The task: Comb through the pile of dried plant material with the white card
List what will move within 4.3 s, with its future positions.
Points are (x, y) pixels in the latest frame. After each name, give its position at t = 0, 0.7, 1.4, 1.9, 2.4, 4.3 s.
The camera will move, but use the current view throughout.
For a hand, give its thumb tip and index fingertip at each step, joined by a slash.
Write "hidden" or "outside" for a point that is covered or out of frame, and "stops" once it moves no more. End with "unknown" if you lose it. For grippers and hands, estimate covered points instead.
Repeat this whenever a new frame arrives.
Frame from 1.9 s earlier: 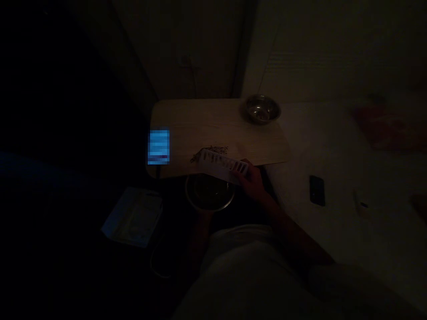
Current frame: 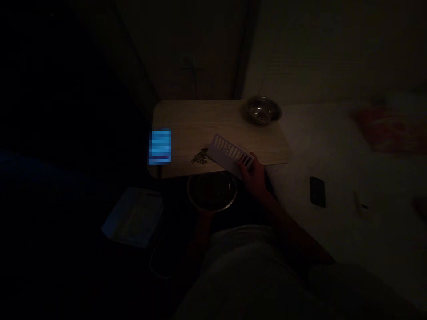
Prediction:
white slotted plastic card: (230, 156) (227, 162) (226, 162) (225, 164) (223, 164) (221, 164)
right hand: (238, 162)/(240, 161) (237, 166)/(239, 166) (236, 167)/(239, 167) (234, 168)/(238, 169) (234, 168)/(237, 169) (231, 170)/(234, 169)

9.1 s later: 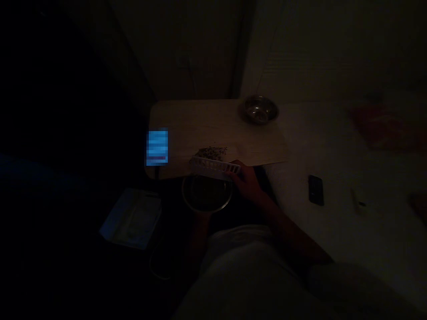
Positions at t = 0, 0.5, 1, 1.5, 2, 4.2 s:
white slotted plastic card: (216, 169) (214, 170) (233, 157) (230, 159) (226, 160) (237, 154)
right hand: (227, 173)/(227, 172) (226, 174)/(225, 173) (243, 162)/(245, 162) (239, 163)/(241, 162) (236, 165)/(238, 165) (247, 160)/(250, 160)

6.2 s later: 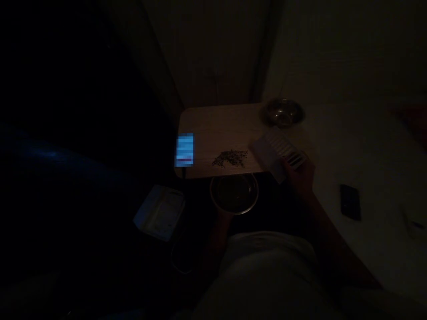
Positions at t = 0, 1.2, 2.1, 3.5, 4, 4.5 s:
white slotted plastic card: (276, 156) (270, 158) (268, 158) (246, 160) (245, 163) (249, 163)
right hand: (280, 159)/(286, 161) (274, 163)/(278, 163) (271, 163)/(276, 164) (255, 165)/(252, 159) (255, 168)/(251, 163) (257, 168)/(256, 164)

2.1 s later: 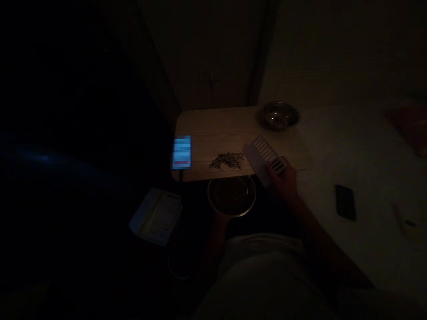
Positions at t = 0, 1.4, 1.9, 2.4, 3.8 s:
white slotted plastic card: (264, 161) (243, 162) (242, 166) (246, 166) (243, 168)
right hand: (267, 166)/(272, 167) (252, 167)/(249, 162) (252, 170)/(248, 166) (254, 170)/(253, 166) (252, 172)/(248, 167)

